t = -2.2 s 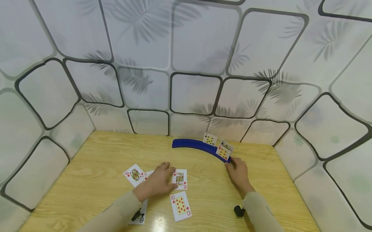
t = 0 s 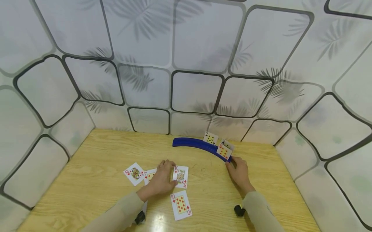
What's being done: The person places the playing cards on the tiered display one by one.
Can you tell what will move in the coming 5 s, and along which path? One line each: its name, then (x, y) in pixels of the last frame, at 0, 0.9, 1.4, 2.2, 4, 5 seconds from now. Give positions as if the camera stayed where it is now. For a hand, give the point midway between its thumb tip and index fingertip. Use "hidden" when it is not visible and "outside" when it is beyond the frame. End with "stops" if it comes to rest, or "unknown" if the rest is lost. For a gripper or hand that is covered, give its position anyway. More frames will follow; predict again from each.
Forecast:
king of diamonds playing card: (181, 177) (182, 171) (185, 165) (195, 154) (209, 143) (210, 144)
left hand: (176, 174) (178, 167) (182, 161) (191, 150) (205, 143) (205, 143)

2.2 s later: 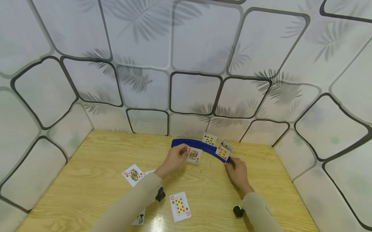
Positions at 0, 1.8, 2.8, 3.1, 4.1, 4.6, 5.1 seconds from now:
king of diamonds playing card: (194, 155) (208, 144) stops
left hand: (190, 151) (203, 144) (204, 144) (204, 144) (204, 142) (203, 142) (190, 146)

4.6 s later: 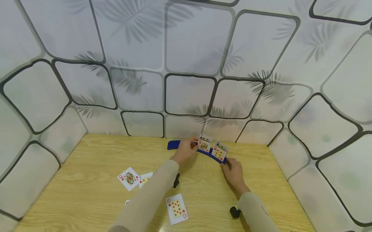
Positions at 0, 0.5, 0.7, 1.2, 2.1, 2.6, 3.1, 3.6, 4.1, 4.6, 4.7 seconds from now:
seven of diamonds playing card: (145, 180) (145, 180) (145, 180) (145, 180) (146, 185) (146, 184) (146, 184) (147, 182) (153, 182) (157, 174) (158, 173)
left hand: (199, 143) (186, 148) (177, 151) (156, 161) (143, 182) (143, 183) (143, 183) (145, 179) (151, 175) (154, 169) (155, 168)

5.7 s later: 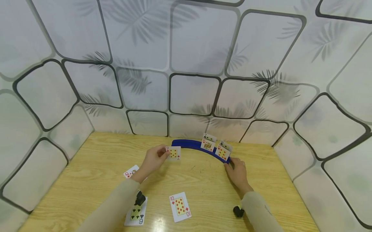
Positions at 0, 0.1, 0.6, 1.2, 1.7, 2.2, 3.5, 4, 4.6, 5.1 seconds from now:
seven of diamonds playing card: (173, 153) (174, 152) (181, 144) (186, 140) (188, 138) (191, 135) stops
left hand: (170, 152) (171, 151) (178, 144) (182, 140) (185, 137) (188, 134) (189, 136) (189, 136) (188, 133) (175, 136)

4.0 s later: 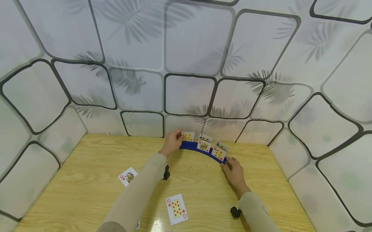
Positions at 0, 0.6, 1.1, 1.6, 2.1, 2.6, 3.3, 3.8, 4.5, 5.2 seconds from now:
left hand: (185, 137) (184, 134) (171, 137) (149, 148) (131, 163) (125, 175) (127, 182) stops

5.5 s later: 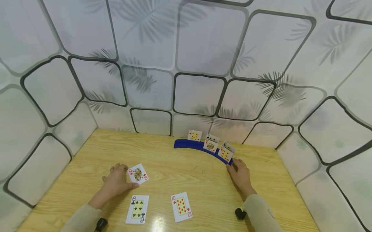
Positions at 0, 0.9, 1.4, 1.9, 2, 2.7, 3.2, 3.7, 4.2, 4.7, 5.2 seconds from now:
red queen playing card: (138, 174) (142, 175) (148, 166) (158, 159) (160, 158) (175, 148) (182, 145) (188, 142) (192, 140) stops
left hand: (133, 177) (135, 169) (143, 161) (154, 153) (156, 152) (171, 144) (178, 141) (186, 138) (189, 136) (192, 137) (192, 137)

